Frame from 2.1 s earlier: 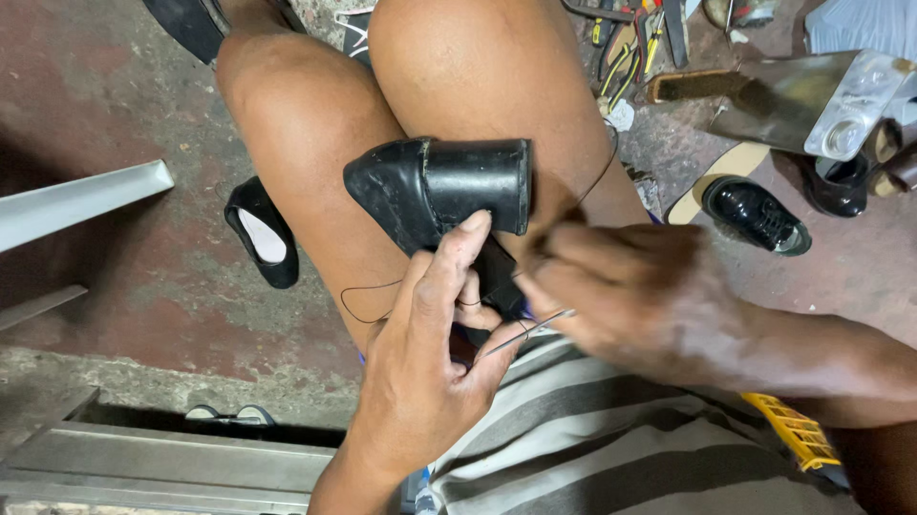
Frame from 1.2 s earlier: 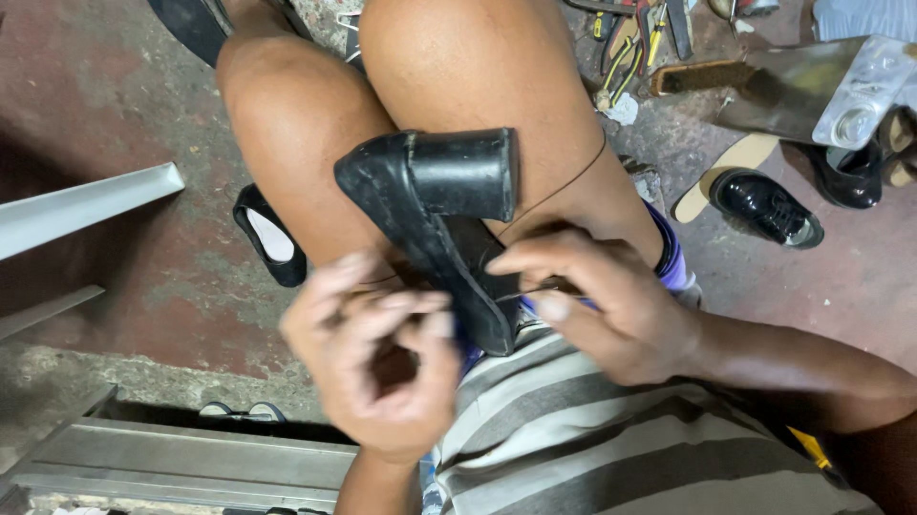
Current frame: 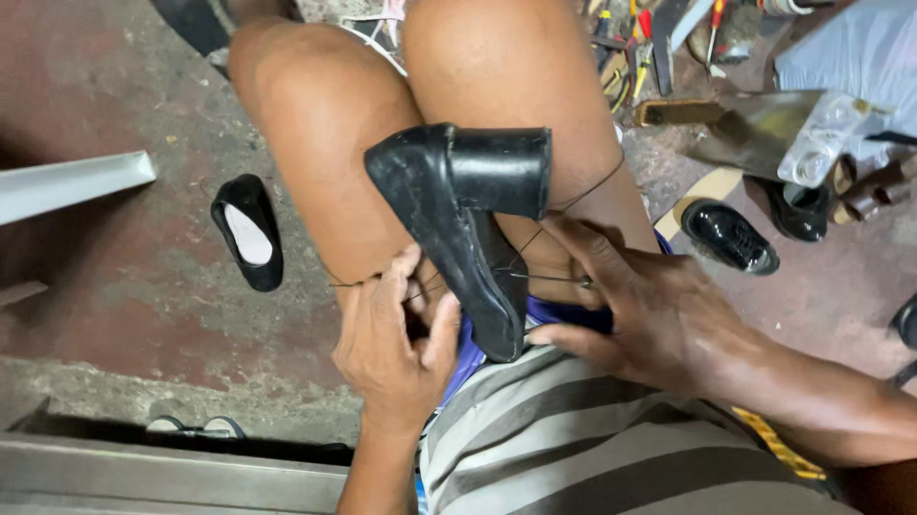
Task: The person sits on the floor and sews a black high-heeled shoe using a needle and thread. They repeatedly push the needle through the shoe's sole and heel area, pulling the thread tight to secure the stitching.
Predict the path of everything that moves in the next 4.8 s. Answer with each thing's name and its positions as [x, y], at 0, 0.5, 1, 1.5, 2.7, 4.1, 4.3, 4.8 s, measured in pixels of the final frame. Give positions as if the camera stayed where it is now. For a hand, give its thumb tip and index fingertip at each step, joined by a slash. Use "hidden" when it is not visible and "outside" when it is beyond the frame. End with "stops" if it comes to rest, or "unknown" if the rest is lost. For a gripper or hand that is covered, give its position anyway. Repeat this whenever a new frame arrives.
black high-heeled shoe: [458, 217] [447, 209] [455, 204] [451, 194] [431, 271] [431, 212] [429, 217] [419, 232]
wooden-handled sewing awl: [580, 282] [525, 261] [660, 222] [610, 148] [735, 249] [419, 221] [424, 227] [470, 275]
black sewing thread: [375, 280] [402, 270] [574, 238] [533, 199] [604, 261] [301, 286] stops
left hand: [450, 287]/[413, 263] [393, 285]/[393, 324] [464, 263]/[439, 266] [456, 261]/[420, 281] [369, 269]/[387, 229] [387, 222]/[396, 184] [389, 226]/[401, 192] [424, 312]/[427, 271]
right hand: [542, 341]/[550, 201] [482, 322]/[507, 241] [649, 207]/[634, 231] [588, 163]/[600, 197] [781, 206]/[710, 198] [464, 251]/[429, 221] [471, 261]/[438, 222] [534, 297]/[491, 268]

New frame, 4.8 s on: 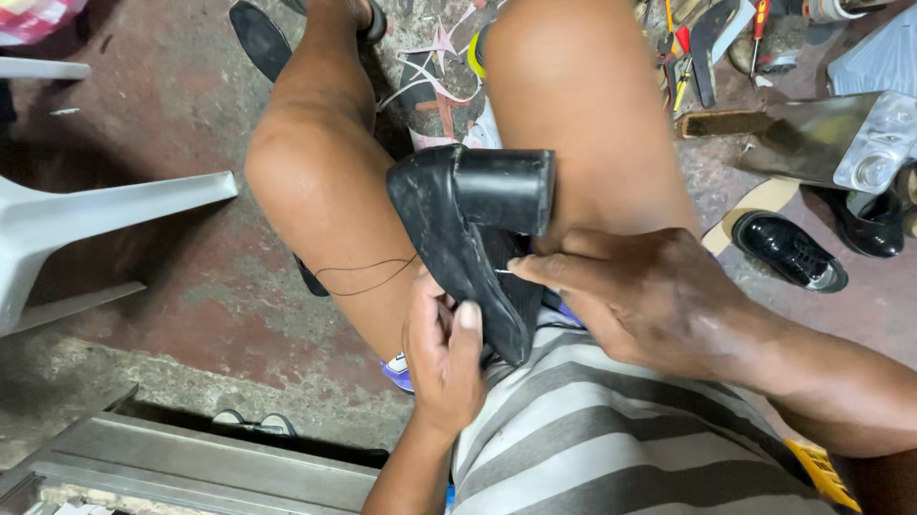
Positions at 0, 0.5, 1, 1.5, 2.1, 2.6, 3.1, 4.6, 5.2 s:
black high-heeled shoe: [463, 233] [473, 223] [470, 240] [478, 238] [476, 223] [465, 231] [482, 240] [431, 258] [452, 244]
wooden-handled sewing awl: [507, 272] [533, 263] [528, 268] [520, 271] [501, 256] [505, 251] hidden hidden [508, 270]
black sewing thread: [361, 278] [381, 252] [390, 264] [406, 261] [406, 249] [412, 288] [375, 301] hidden [359, 300]
left hand: [465, 305]/[468, 269] [506, 310]/[490, 284] [495, 315]/[481, 280] [495, 298]/[472, 276] [491, 281]/[466, 269] [375, 307]/[380, 313] [467, 304]/[447, 287] [432, 306]/[437, 299] [483, 300]/[414, 262]
right hand: [566, 294]/[526, 265] [598, 275]/[552, 255] [576, 288]/[543, 261] [598, 282]/[523, 263] [537, 256]/[508, 245] [542, 270]/[511, 256] [550, 267]/[521, 256] [505, 319]/[487, 295] [529, 274]/[582, 248]

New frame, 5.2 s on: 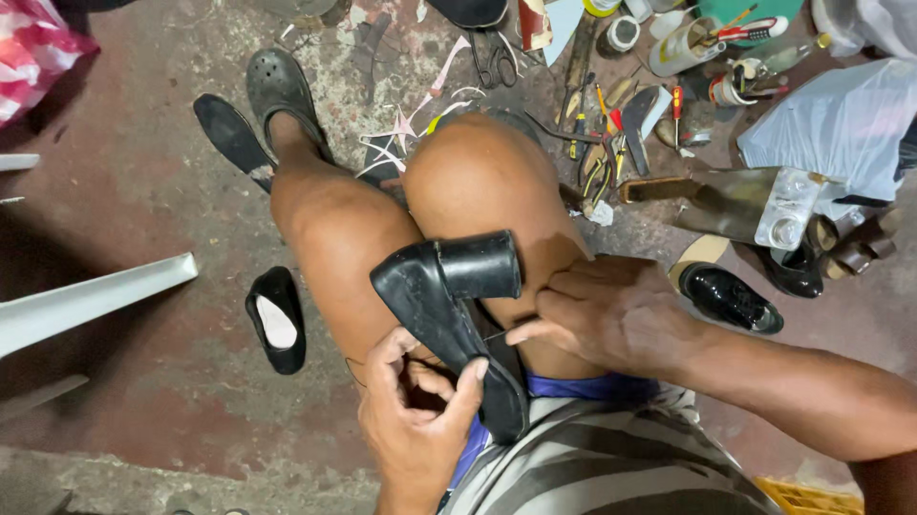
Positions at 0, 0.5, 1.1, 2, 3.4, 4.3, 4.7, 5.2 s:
black high-heeled shoe: [449, 312] [437, 291] [450, 315] [438, 324] [471, 313] [480, 307] [500, 302] [493, 310]
wooden-handled sewing awl: [502, 333] [532, 332] [568, 331] [602, 182] [574, 129] hidden hidden hidden
black sewing thread: [355, 369] [374, 369] [366, 382] hidden hidden [386, 391] [401, 372] hidden
left hand: [479, 362]/[414, 330] [515, 356]/[492, 336] [463, 372]/[457, 361] [445, 371]/[459, 367] [460, 357]/[476, 349] [484, 361]/[511, 361] [495, 348]/[516, 344] [468, 349]/[489, 332]
right hand: [521, 336]/[566, 311] [537, 347]/[579, 318] [527, 353]/[541, 339] [581, 196]/[568, 178] [567, 83]/[543, 90] outside outside [627, 129]/[610, 145]

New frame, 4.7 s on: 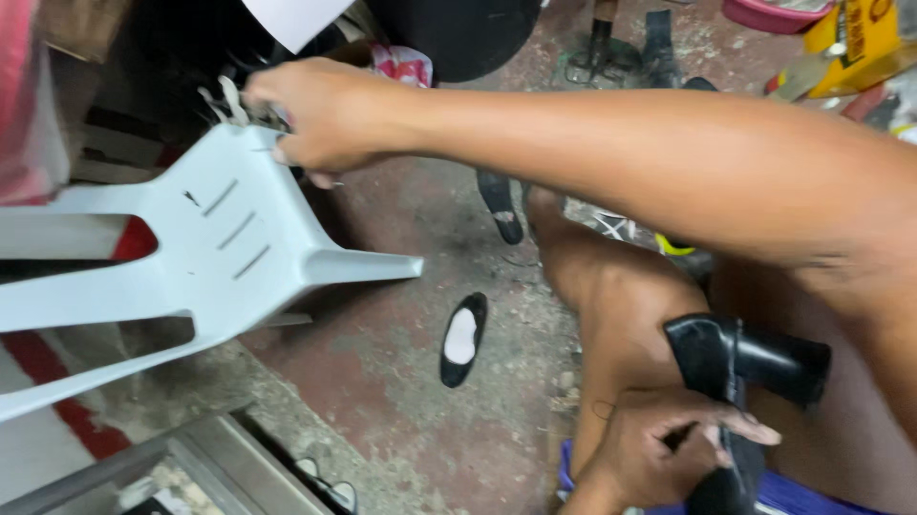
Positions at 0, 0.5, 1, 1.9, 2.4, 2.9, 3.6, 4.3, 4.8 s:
black high-heeled shoe: [735, 383] [711, 389] [656, 377] [661, 379] [664, 380] [657, 370] [586, 369] [713, 354] [729, 354]
wooden-handled sewing awl: hidden hidden hidden [717, 403] [739, 409] [711, 406] [722, 430] [734, 417] outside
black sewing thread: [602, 409] hidden hidden [628, 388] [646, 402] [654, 392] [571, 386] [697, 400] [820, 371]
left hand: [714, 425]/[745, 430] [670, 416]/[700, 408] [619, 395]/[639, 398] [596, 384]/[596, 371] [601, 383]/[605, 373] [604, 386]/[612, 376] [497, 366]/[518, 368] [723, 437]/[733, 366] [751, 442]/[761, 352]
right hand: [294, 150]/[259, 107] [896, 262]/[864, 272] outside [715, 415]/[716, 385] [749, 428]/[739, 403] [703, 417]/[709, 403] [713, 449]/[724, 432] [707, 443]/[703, 408] outside

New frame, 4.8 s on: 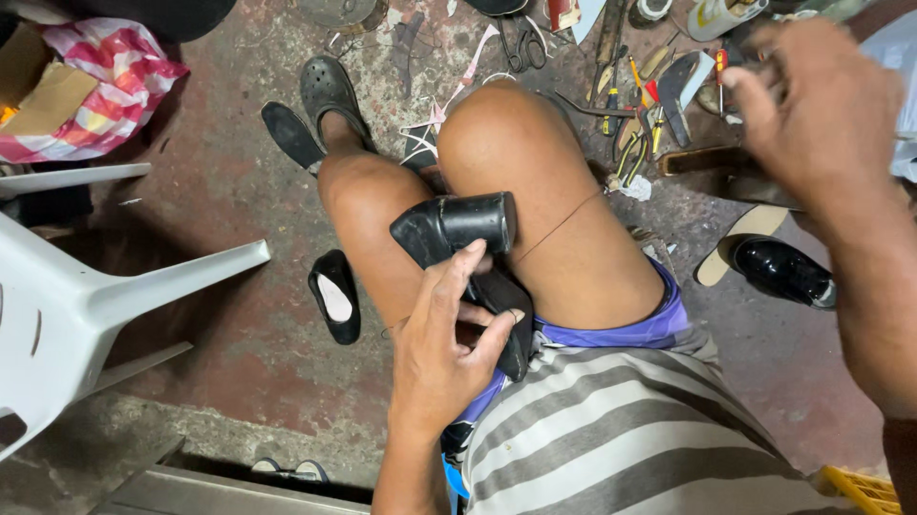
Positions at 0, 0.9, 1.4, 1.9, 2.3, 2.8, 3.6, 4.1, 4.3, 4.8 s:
black high-heeled shoe: [461, 250] [452, 265] [464, 256] [489, 261] [469, 257] [455, 252] [451, 253] [455, 264] [463, 263] [465, 274]
wooden-handled sewing awl: [759, 74] [542, 298] [535, 285] [573, 290] [543, 292] [529, 288] [538, 289] [545, 290] [630, 231] [579, 229]
black sewing thread: [556, 229] [552, 216] [465, 314] [573, 206] [452, 315] [429, 321] [576, 229] [585, 205] [567, 264] [550, 224]
left hand: [515, 316]/[472, 241] [441, 304]/[414, 286] [408, 319]/[413, 335] [496, 321]/[495, 310] [406, 329]/[424, 330] [370, 325]/[357, 346] [462, 304]/[455, 314] [447, 315]/[435, 312] [460, 299]/[441, 296] [483, 307]/[442, 316]
right hand: [721, 89]/[746, 72] [519, 330]/[501, 271] [490, 322]/[494, 249] [523, 321]/[526, 251] [499, 324]/[498, 254] [485, 321]/[488, 249] [499, 348]/[503, 278] [533, 303]/[541, 295] [604, 234]/[610, 258] [570, 241]/[578, 266]

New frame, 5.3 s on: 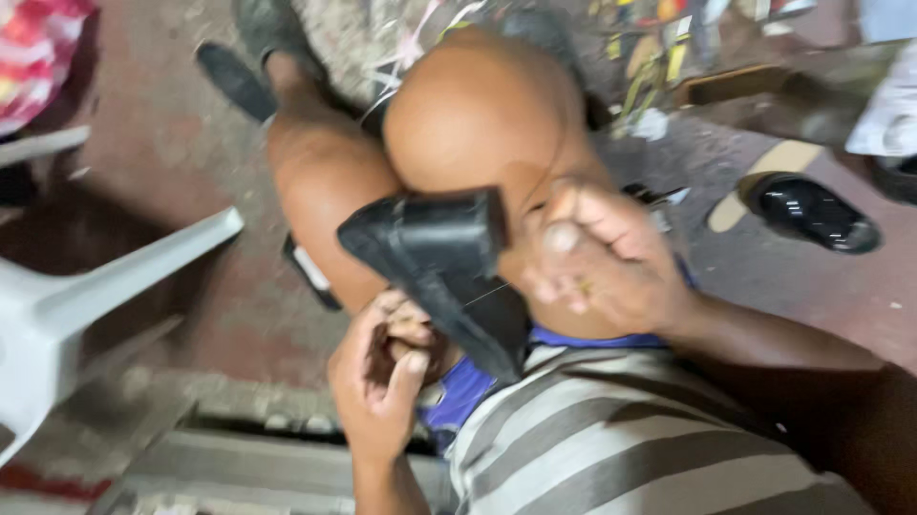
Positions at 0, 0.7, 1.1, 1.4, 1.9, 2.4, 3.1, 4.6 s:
black high-heeled shoe: [434, 269] [417, 316] [430, 304] [431, 301] [443, 291] [438, 315] [425, 333] [405, 322]
wooden-handled sewing awl: [580, 283] [597, 300] [671, 255] [671, 260] [741, 233] [695, 243] [628, 248] [426, 349]
black sewing thread: [494, 290] [486, 299] [545, 255] [554, 252] [594, 225] [579, 216] [520, 234] hidden
left hand: [419, 349]/[397, 314] [364, 326]/[366, 288] [372, 292]/[390, 263] [367, 281]/[400, 253] [399, 275]/[415, 243] [400, 321]/[410, 249] [370, 353]/[381, 278] [415, 373]/[393, 344]
right hand: [564, 235]/[566, 259] [594, 252]/[575, 265] [688, 208]/[670, 235] [692, 217]/[677, 229] [791, 172]/[756, 196] [724, 185]/[708, 190] [636, 199]/[610, 219] [489, 359]/[440, 341]

